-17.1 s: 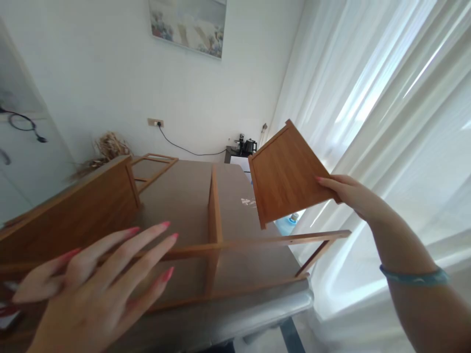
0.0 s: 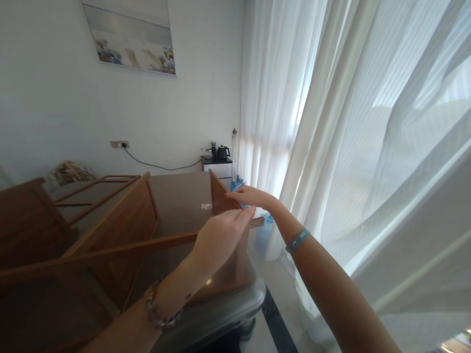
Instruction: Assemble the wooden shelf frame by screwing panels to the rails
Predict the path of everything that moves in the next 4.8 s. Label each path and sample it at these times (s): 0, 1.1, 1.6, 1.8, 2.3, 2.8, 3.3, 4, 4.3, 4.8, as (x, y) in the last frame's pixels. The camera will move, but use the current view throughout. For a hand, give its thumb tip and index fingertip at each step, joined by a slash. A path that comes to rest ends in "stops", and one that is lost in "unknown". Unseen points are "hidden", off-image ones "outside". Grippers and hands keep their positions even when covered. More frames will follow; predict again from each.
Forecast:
wooden shelf panel: (222, 199) (225, 196) (227, 196) (226, 196) (226, 193) (229, 197) stops
left hand: (248, 219)/(252, 209) (247, 220)/(251, 213) (248, 221)/(250, 214) (251, 219)/(252, 213) (251, 214)/(254, 211) (252, 216)/(253, 207) (251, 215)/(253, 208) (251, 216)/(254, 208) (252, 216)/(253, 203) (253, 215)/(249, 187)
right hand: (226, 195)/(239, 206) (231, 197)/(235, 202) (233, 198)/(238, 204) (233, 199)/(238, 205) (240, 207)/(239, 208) (261, 189)/(254, 190) (239, 244)/(232, 243) (235, 250)/(232, 249) (253, 226)/(248, 226) (258, 213)/(248, 206)

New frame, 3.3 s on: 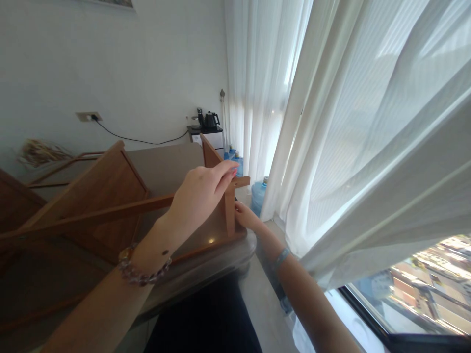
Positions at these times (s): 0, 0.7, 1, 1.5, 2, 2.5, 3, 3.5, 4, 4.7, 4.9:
wooden shelf panel: (211, 157) (215, 158) (213, 156) (209, 157) (209, 156) (209, 155) (208, 156) (211, 159) (228, 202) (232, 204) (231, 205)
small metal screw: hidden hidden hidden hidden hidden hidden (282, 160) (267, 194) (251, 227) (238, 187) (238, 187)
left hand: (234, 174)/(237, 168) (234, 174)/(238, 167) (234, 174)/(236, 163) (236, 174)/(230, 145) (235, 174)/(230, 144) (236, 174)/(229, 145) (236, 175)/(235, 155) (234, 180)/(241, 178) (233, 187)/(238, 174) (228, 188)/(236, 173) (228, 189)/(236, 172)
right hand: (231, 208)/(224, 207) (227, 213)/(224, 213) (242, 189)/(238, 190) (241, 171)/(230, 165) (232, 172)/(227, 172) (232, 170)/(229, 171) (286, 158)/(283, 164) (268, 241)/(260, 232) (257, 230)/(267, 210) (240, 196)/(238, 194) (239, 195)/(236, 194)

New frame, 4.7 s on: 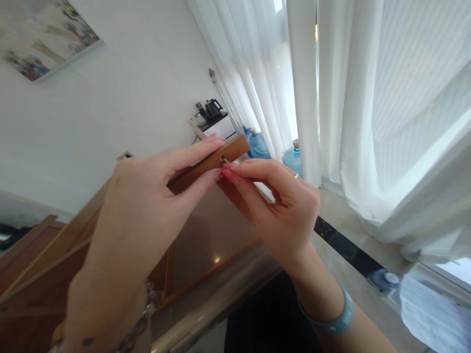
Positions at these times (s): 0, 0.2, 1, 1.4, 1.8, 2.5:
wooden shelf panel: (234, 194) (234, 195) (232, 196) (232, 196) (234, 197) (181, 130)
small metal screw: (225, 161) (224, 161) (223, 159) (228, 161) (233, 160) (240, 159)
left hand: (217, 171)/(222, 140) (217, 171)/(221, 139) (218, 170)/(221, 139) (220, 170)/(221, 140) (220, 168)/(223, 139) (224, 164)/(230, 138)
right hand: (235, 177)/(228, 175) (232, 175)/(224, 174) (221, 160)/(234, 174) (223, 158)/(234, 162) (229, 163)/(245, 136) (226, 163)/(222, 141)

